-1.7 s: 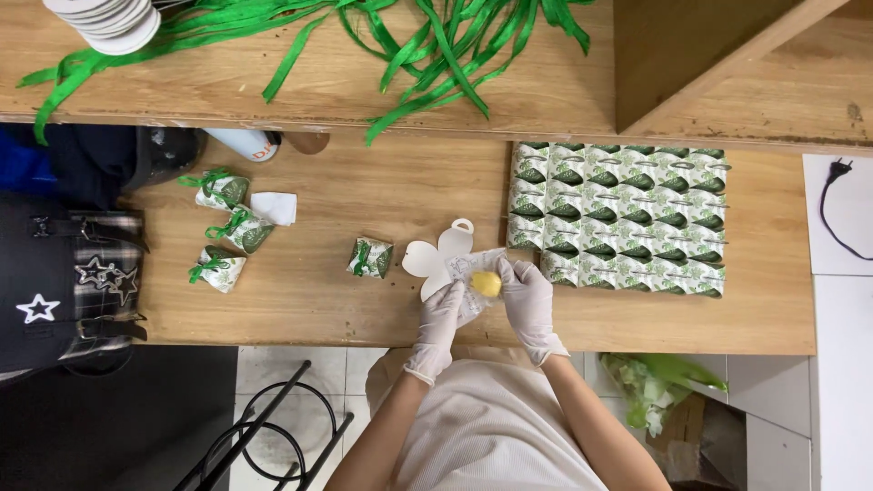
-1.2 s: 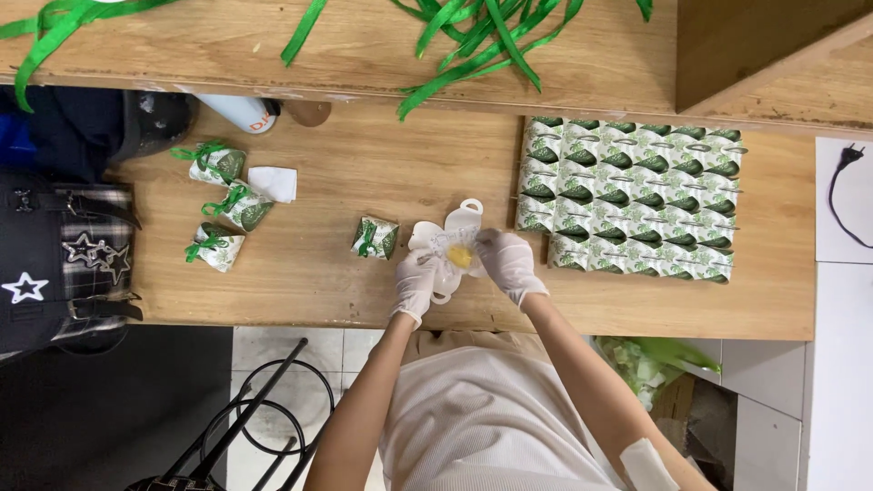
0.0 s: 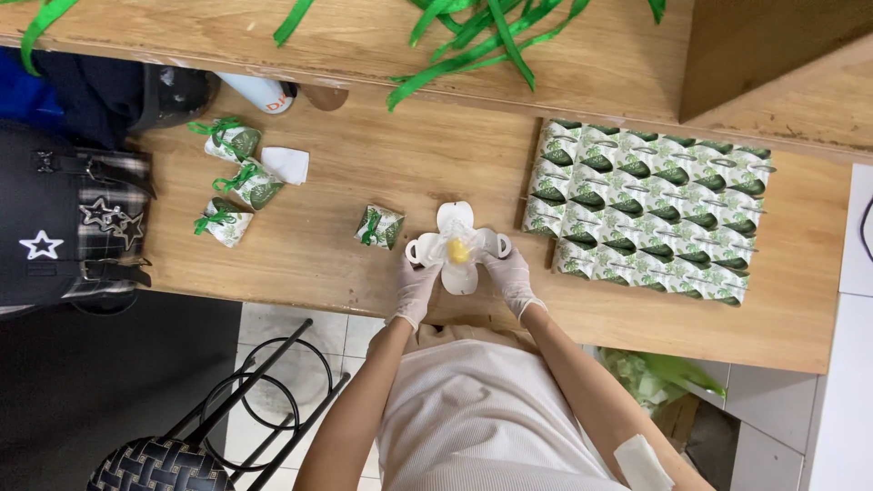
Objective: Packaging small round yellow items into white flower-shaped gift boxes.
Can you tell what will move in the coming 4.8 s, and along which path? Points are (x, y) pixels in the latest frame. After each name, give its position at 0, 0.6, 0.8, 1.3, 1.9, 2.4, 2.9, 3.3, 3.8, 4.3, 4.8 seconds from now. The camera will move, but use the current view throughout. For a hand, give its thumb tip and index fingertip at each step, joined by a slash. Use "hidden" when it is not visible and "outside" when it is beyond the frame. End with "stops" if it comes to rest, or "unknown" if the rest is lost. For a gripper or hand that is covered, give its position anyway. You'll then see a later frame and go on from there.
flower-shaped folding gift box: (457, 250) (464, 249) (464, 245) (464, 244) (467, 256) (466, 259) (464, 258) (468, 257) stops
left hand: (441, 261)/(427, 249) (456, 263)/(457, 228) (471, 274)/(468, 231) (471, 269)/(471, 232) (465, 266)/(463, 259) (462, 270)/(461, 266) (437, 284)/(402, 241) (450, 286)/(448, 243) (456, 280)/(460, 242) (457, 277)/(467, 238) (459, 260)/(463, 256)
right hand: (480, 253)/(496, 247) (474, 265)/(487, 253) (472, 269)/(482, 247) (471, 263)/(476, 253) (474, 260)/(481, 256) (483, 279)/(477, 256) (478, 267)/(474, 255) (478, 266)/(474, 254) (478, 262)/(476, 248) (480, 259)/(484, 259) (483, 260)/(487, 261)

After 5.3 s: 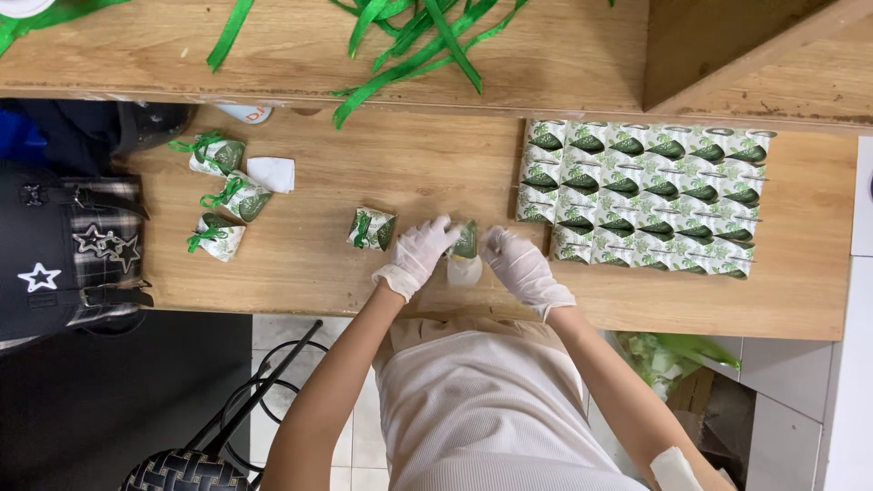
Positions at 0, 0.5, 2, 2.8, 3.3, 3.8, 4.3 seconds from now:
flower-shaped folding gift box: (464, 248) (460, 249) (477, 251) (521, 239) (532, 234) stops
ribbon-tied green and white gift box: (371, 229) (371, 229) (371, 229) (371, 229) (371, 229) (363, 249) (376, 222)
left hand: (443, 241)/(456, 233) (431, 286)/(434, 285) (467, 262)/(472, 251) (511, 247)/(514, 239) (492, 270)/(476, 248) (357, 321)/(361, 314) (364, 321)/(367, 312)
right hand: (483, 247)/(487, 241) (473, 252)/(478, 241) (488, 253)/(491, 252) (528, 281)/(526, 274) (503, 293)/(493, 294) (365, 238)/(357, 227) (391, 210)/(392, 205)

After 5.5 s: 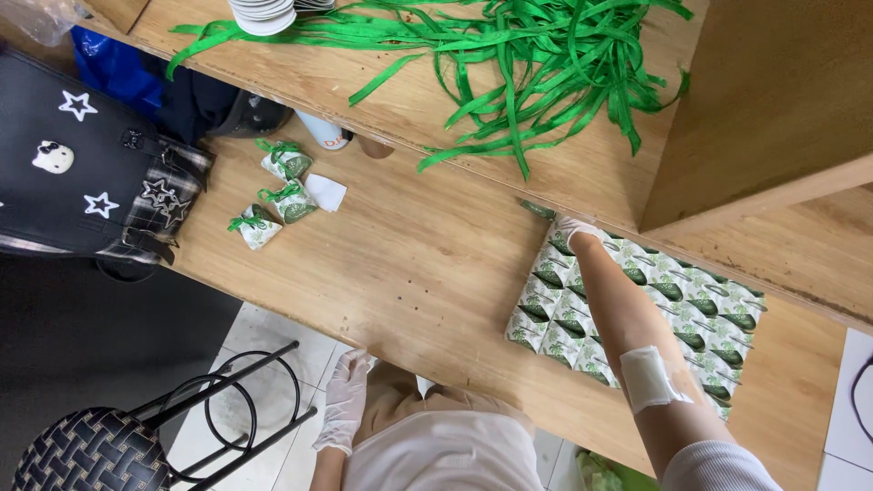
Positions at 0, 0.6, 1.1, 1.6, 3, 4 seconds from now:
ribbon-tied green and white gift box: (542, 210) (537, 215) (517, 222) hidden hidden hidden
ribbon-tied green and white gift box: (256, 226) (256, 226) (256, 226) (257, 251) hidden (515, 256)
left hand: (364, 362)/(365, 353) (339, 354)/(341, 345) (266, 297)/(250, 283) (242, 245)/(240, 239) (534, 268)/(519, 252) (477, 273)/(452, 239)
right hand: (562, 218)/(565, 209) (541, 219)/(554, 203) (509, 243)/(526, 213) (487, 331)/(494, 313) (545, 384)/(545, 367) (523, 380)/(523, 365)

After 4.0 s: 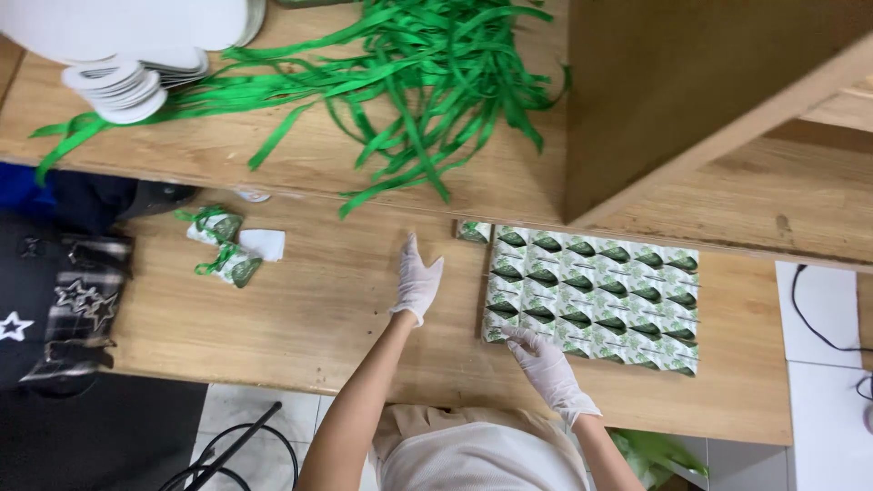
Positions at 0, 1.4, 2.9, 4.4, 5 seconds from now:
ribbon-tied green and white gift box: (236, 265) (452, 257) (466, 252) stops
ribbon-tied green and white gift box: (214, 226) (214, 226) (214, 226) (456, 284) (460, 278)
left hand: (442, 259)/(409, 235) (454, 268)/(431, 236) (241, 243)/(170, 237) (447, 301)/(437, 261) (460, 306)/(425, 267)
right hand: (511, 345)/(508, 332) (457, 308)/(471, 290) (482, 322)/(476, 316) (491, 346)/(477, 337) (509, 367)/(492, 361)

